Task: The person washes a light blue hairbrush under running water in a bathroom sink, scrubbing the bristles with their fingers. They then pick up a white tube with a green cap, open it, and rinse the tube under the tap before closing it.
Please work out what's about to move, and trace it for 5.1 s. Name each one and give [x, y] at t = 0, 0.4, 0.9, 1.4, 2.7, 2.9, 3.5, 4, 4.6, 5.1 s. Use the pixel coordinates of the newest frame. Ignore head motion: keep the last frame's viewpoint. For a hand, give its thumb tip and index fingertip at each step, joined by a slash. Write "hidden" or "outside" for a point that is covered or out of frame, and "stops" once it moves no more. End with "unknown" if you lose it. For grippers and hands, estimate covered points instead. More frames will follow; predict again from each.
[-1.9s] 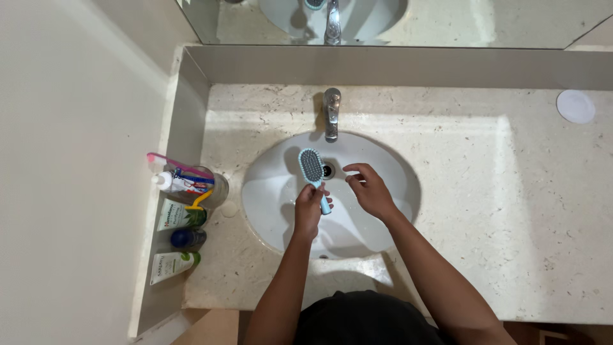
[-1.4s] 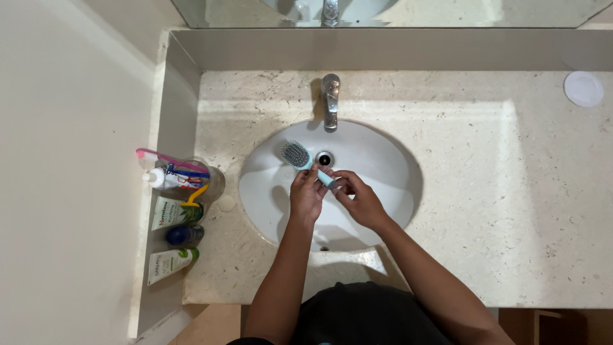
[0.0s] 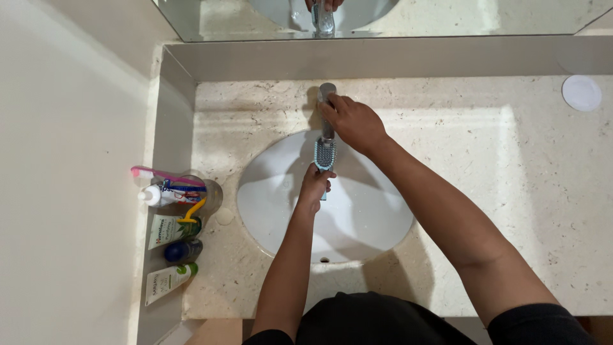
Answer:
light blue hairbrush: [325, 165] [319, 159] [318, 159] [318, 158] [355, 165] [361, 171] [367, 175] [367, 175] [358, 184] [318, 169]
left hand: [330, 173]/[329, 168] [326, 160]/[325, 165] [320, 162]/[321, 160] [323, 162]/[325, 159] [338, 170]/[338, 165] [346, 171]/[347, 164] [363, 174]/[353, 163] [361, 172]/[352, 164] [348, 167]/[347, 165] [305, 164]/[300, 162]
right hand: [333, 120]/[325, 104] [337, 140]/[343, 129] [320, 140]/[316, 145] [322, 140]/[315, 146] [357, 148]/[351, 143] [366, 149]/[356, 149] [371, 153]/[359, 158] [363, 155]/[356, 160] [366, 154]/[346, 169] [351, 172]/[345, 176]

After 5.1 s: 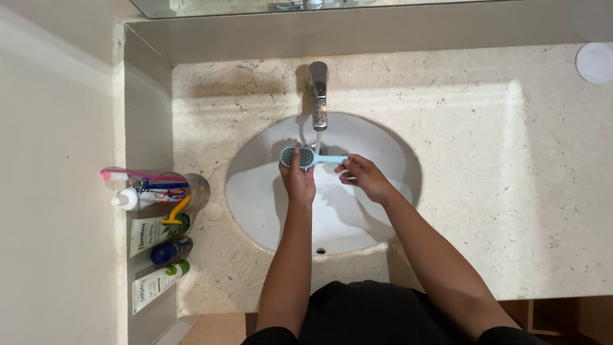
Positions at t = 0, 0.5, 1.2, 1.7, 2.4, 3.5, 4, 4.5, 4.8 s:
light blue hairbrush: [310, 158] [312, 147] [308, 152] [297, 168] [300, 169] [296, 169] [294, 170] [307, 176] [315, 180]
left hand: [296, 152]/[291, 149] [313, 143]/[299, 136] [300, 141]/[282, 136] [284, 155]/[270, 165] [283, 157]/[274, 163] [284, 145]/[267, 158] [284, 156]/[265, 162] [298, 162]/[288, 175] [304, 162]/[305, 168]
right hand: [346, 161]/[339, 164] [339, 147]/[336, 152] [339, 160]/[335, 163] [328, 167]/[332, 167] [329, 171]/[334, 168] [323, 185]/[330, 172] [333, 165]/[333, 181] [334, 163]/[340, 176] [323, 181]/[336, 182]

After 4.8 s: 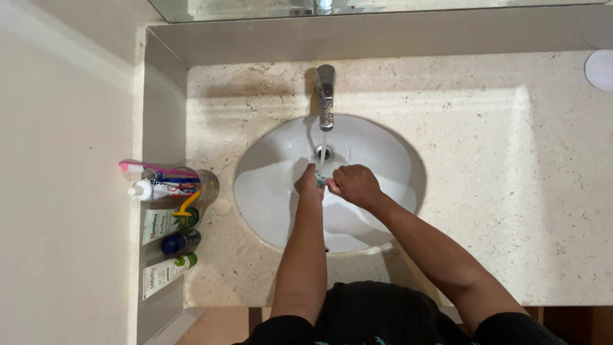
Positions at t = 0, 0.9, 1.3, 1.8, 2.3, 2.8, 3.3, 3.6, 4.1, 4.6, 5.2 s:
light blue hairbrush: [322, 181] [312, 160] [314, 154] [320, 164] stops
left hand: [312, 164]/[312, 170] [317, 152]/[306, 144] [318, 141]/[315, 141] [304, 148]/[317, 143] [310, 148]/[308, 138] [305, 147]/[318, 140] [309, 147]/[318, 147] [305, 148]/[317, 148] [305, 151]/[317, 150] [312, 147]/[321, 145] [306, 148]/[313, 144]
right hand: [330, 181]/[342, 182] [323, 179]/[321, 165] [328, 148]/[327, 149] [313, 139]/[315, 146] [315, 144]/[319, 145] [321, 143]/[316, 149] [326, 144]/[318, 150] [328, 143]/[318, 155] [326, 143]/[316, 152] [331, 141]/[321, 145] [328, 141]/[318, 146]

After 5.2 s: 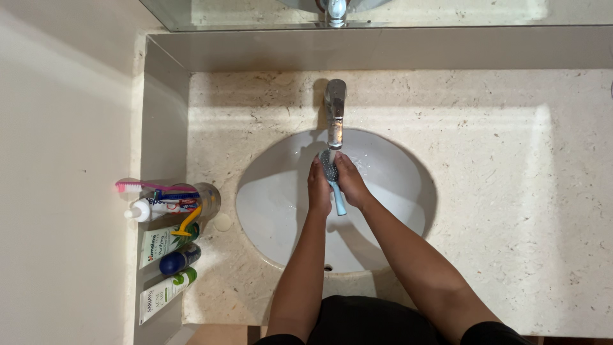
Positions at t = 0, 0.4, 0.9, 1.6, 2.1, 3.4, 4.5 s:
light blue hairbrush: [332, 179] [332, 175] [334, 176] [333, 172] [329, 160] [336, 172] [326, 163]
left hand: [315, 161]/[322, 155] [317, 158]/[323, 148] [323, 158]/[328, 151] [322, 147]/[328, 148] [318, 148]/[330, 145] [322, 152]/[333, 148] [333, 163]/[332, 161]
right hand: [339, 154]/[328, 158] [333, 155]/[329, 153] [331, 157]/[329, 153] [334, 160]/[329, 146] [332, 167]/[328, 153] [341, 146]/[330, 146] [338, 148]/[330, 145]

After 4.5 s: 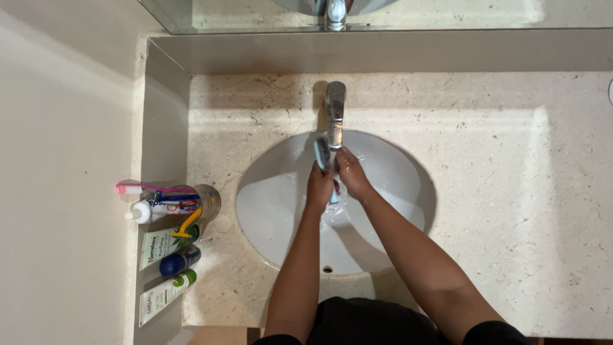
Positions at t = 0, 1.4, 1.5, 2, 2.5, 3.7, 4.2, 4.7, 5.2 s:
light blue hairbrush: [326, 166] [327, 160] [324, 157] [307, 162] [311, 181] [317, 195] [324, 204] [322, 209] [320, 202]
left hand: [332, 166]/[331, 164] [329, 151]/[337, 154] [322, 150]/[332, 150] [310, 160]/[312, 154] [324, 185]/[319, 170] [339, 194]/[327, 179] [345, 202]/[333, 189] [368, 226]/[349, 183] [368, 222]/[356, 193]
right hand: [338, 151]/[329, 148] [333, 151]/[323, 151] [329, 152]/[322, 155] [329, 175]/[335, 168] [349, 207]/[357, 189] [368, 216]/[371, 217] [366, 233]/[374, 220] [388, 229]/[373, 205] [389, 228]/[372, 205]

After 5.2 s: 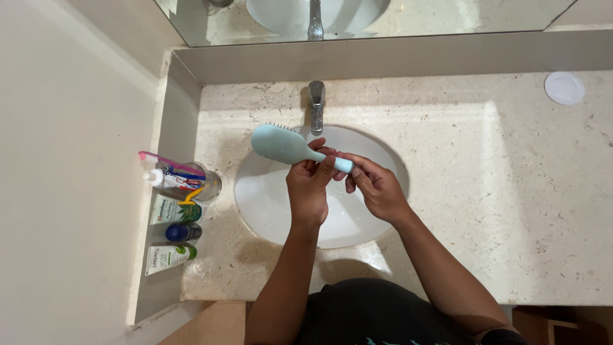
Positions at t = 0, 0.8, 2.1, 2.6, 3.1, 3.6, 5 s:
light blue hairbrush: [297, 149] [306, 157] [288, 163] [296, 165] [315, 167] [314, 168] [320, 156]
small brush handle end cap: hidden hidden [329, 163] [319, 147] [336, 158] [327, 149] [311, 177]
left hand: [332, 158]/[324, 142] [339, 162]/[332, 146] [297, 163]/[300, 160] [294, 159]/[303, 159] [306, 152]/[316, 153] [310, 158]/[322, 153] [324, 176]/[310, 170]
right hand: [352, 170]/[338, 155] [350, 171]/[338, 162] [331, 154]/[329, 158] [313, 144]/[312, 146] [338, 149]/[335, 153] [329, 151]/[326, 142] [316, 144]/[320, 146]

